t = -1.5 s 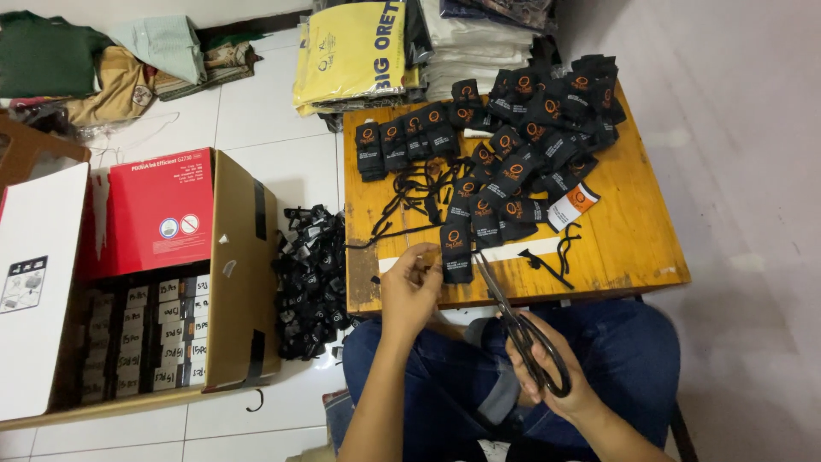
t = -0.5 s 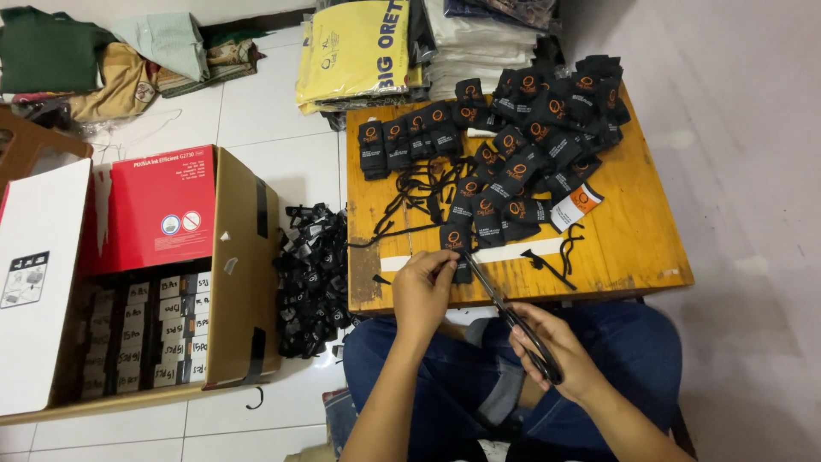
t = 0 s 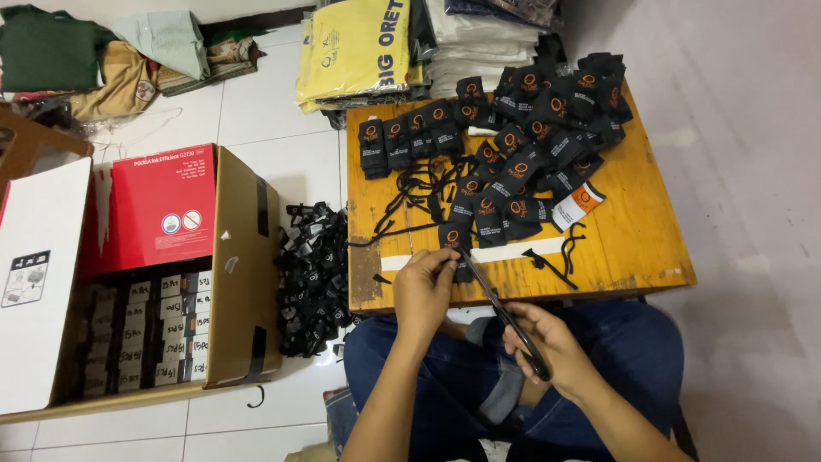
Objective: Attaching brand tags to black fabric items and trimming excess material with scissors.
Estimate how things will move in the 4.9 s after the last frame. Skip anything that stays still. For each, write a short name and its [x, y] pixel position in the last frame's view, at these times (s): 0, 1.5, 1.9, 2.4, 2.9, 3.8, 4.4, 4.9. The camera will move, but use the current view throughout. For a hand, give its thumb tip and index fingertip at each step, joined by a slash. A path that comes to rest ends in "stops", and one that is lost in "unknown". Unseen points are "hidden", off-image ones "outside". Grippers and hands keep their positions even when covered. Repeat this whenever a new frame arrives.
black-handled scissors: [508, 318] [508, 318] [506, 315] [506, 315] [527, 335] [543, 384] [552, 375] [556, 376]
black tag with orange logo: [455, 250] [450, 249] [450, 249] [451, 250] [450, 253] [471, 243] [567, 104] hidden
left hand: [452, 262]/[458, 255] [451, 259]/[454, 253] [453, 259]/[455, 255] [452, 261]/[452, 255] [418, 259]/[426, 249] [467, 247]/[465, 246] [570, 108]/[570, 102] [517, 213]/[508, 187]
right hand: [506, 331]/[500, 308] [506, 332]/[500, 316] [502, 322]/[494, 315] [502, 321]/[496, 318] [522, 351]/[516, 333] [541, 390]/[531, 379] [552, 379]/[539, 372] [553, 381]/[549, 380]

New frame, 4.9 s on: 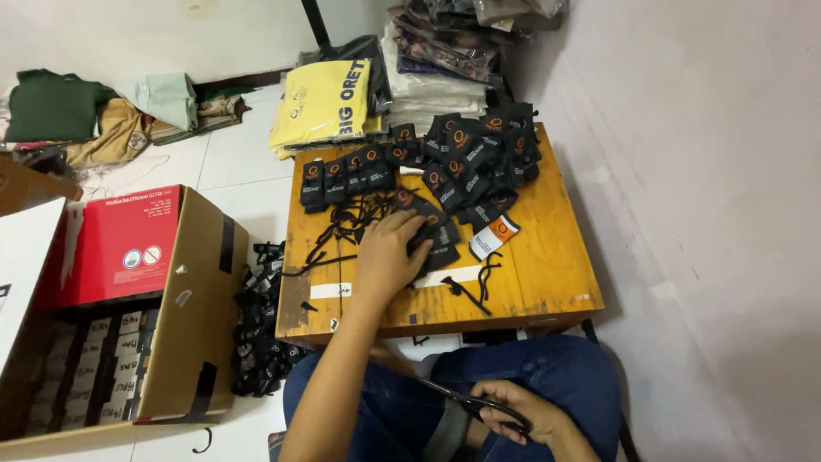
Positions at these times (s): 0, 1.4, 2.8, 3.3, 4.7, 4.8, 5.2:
black-handled scissors: [472, 403] [520, 247] hidden [488, 196] stops
tag with white and orange side: [494, 236] [494, 236] [439, 171] [419, 171] [425, 189] [427, 187] [426, 174]
left hand: [430, 241]/[422, 218] [379, 259]/[380, 248] [390, 165]/[385, 147] [399, 173]/[392, 140] [383, 169]/[383, 153] [382, 166]/[385, 156] [374, 156]/[388, 150]
right hand: [475, 411]/[474, 410] [527, 247]/[529, 236] [423, 145]/[419, 138] [408, 160]/[406, 160] [398, 177]/[395, 168] [401, 171]/[399, 163] [411, 166]/[412, 152]

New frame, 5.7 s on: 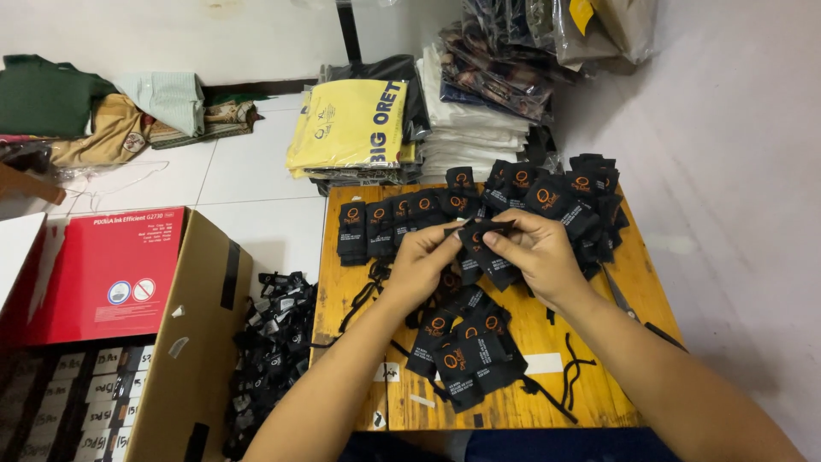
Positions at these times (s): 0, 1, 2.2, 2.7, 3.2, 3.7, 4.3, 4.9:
stack of black tags: [444, 239] [453, 236] [453, 260] [449, 257] [438, 252] [438, 250] [432, 248] [415, 241]
left hand: [461, 235]/[472, 229] [463, 241]/[464, 221] [448, 222]/[485, 232] [426, 213]/[447, 229] [416, 205]/[435, 216] [427, 209]/[448, 209] [444, 220]/[457, 216] [403, 200]/[431, 200]
right hand: [480, 239]/[482, 229] [489, 225]/[484, 228] [452, 277]/[455, 258] [445, 293]/[468, 234] [448, 272]/[445, 255] [451, 267]/[445, 255] [448, 272]/[449, 265] [451, 299]/[457, 271]

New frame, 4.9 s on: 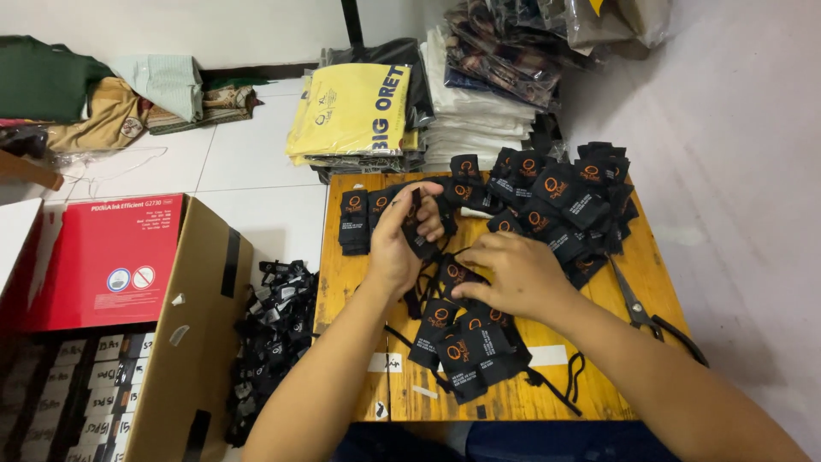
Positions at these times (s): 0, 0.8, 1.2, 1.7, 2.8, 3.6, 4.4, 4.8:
stack of black tags: [421, 231] [440, 233] [454, 232] [456, 228] [426, 224] [430, 229] [426, 228] [437, 235]
left hand: [409, 188]/[437, 189] [418, 227]/[454, 179] [436, 249]/[471, 182] [450, 256]/[466, 173] [414, 198]/[440, 177] [408, 195]/[452, 188] [401, 193]/[448, 187] [397, 199]/[465, 196]
right hand: [457, 290]/[463, 262] [471, 246]/[480, 208] [486, 230]/[488, 198] [500, 227]/[501, 190] [464, 269]/[480, 262] [470, 283]/[465, 244] [489, 279]/[476, 282] [466, 265]/[465, 263]

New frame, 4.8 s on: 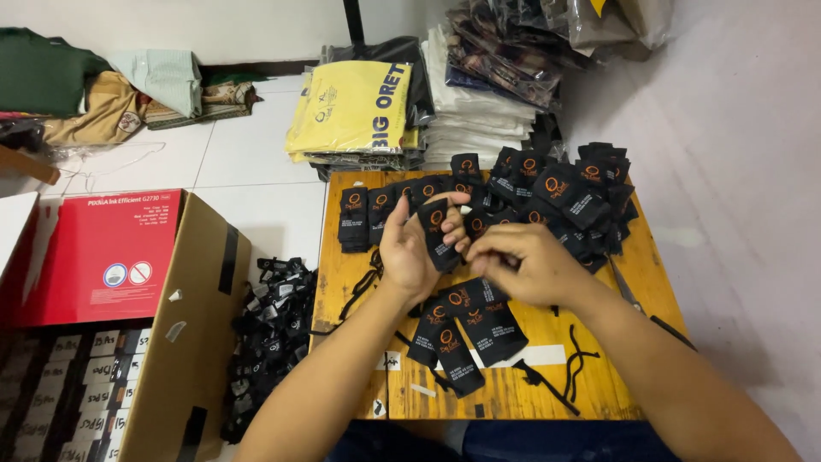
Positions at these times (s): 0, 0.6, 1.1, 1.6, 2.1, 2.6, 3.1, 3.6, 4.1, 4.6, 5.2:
stack of black tags: [439, 235] [432, 231] [470, 252] [431, 228] [429, 228] [442, 234] [475, 263] [449, 240] [435, 235] [443, 238] [479, 266]
black tag with orange logo: [485, 332] [485, 332] [485, 332] [485, 332] [490, 321] [483, 301] [483, 301] [483, 301] [478, 297] [474, 289] hidden
left hand: [400, 199]/[468, 196] [383, 197]/[454, 189] [456, 228]/[486, 210] [423, 195]/[443, 186] [400, 186]/[439, 184] [400, 194]/[466, 197] [449, 212]/[489, 245] [442, 197]/[471, 211] [444, 206]/[451, 201] [427, 191]/[465, 210] [489, 234]/[503, 228]
right hand: [468, 265]/[467, 263] [473, 265]/[474, 259] [473, 238]/[478, 231] [475, 260]/[476, 253] [494, 295]/[484, 282] [497, 238]/[486, 246] [475, 239]/[477, 221] [486, 230]/[484, 229] [484, 271]/[477, 272] [477, 266]/[465, 267] [484, 240]/[485, 234]

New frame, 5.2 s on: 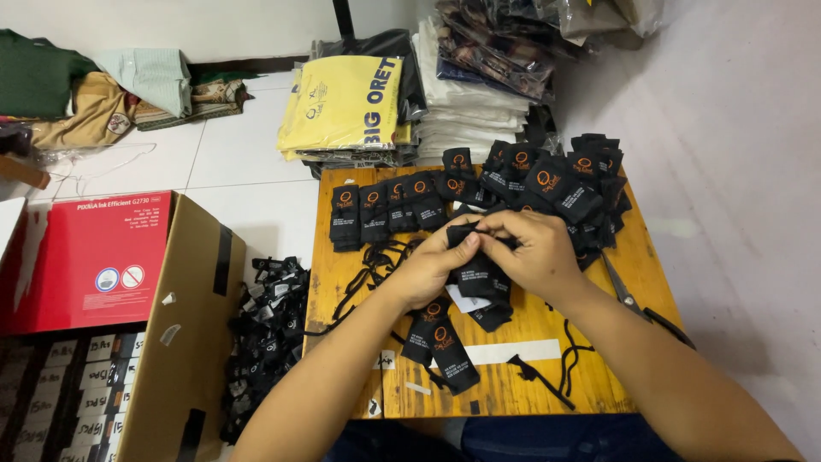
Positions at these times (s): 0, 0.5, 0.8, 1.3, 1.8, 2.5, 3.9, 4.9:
stack of black tags: [471, 262] [436, 234] [471, 265] [481, 266] [422, 230] [476, 262] [461, 255] [421, 233]
left hand: [480, 228]/[495, 222] [432, 195]/[459, 189] [451, 228]/[489, 233] [488, 238]/[501, 242] [425, 194]/[428, 196] [483, 224]/[495, 237] [460, 216]/[485, 229] [425, 195]/[438, 206]
right hand: [475, 235]/[476, 229] [495, 247]/[491, 228] [479, 254]/[472, 228] [530, 237]/[501, 199] [462, 306]/[467, 291] [474, 231]/[474, 216] [476, 323]/[463, 193] [470, 295]/[470, 281]

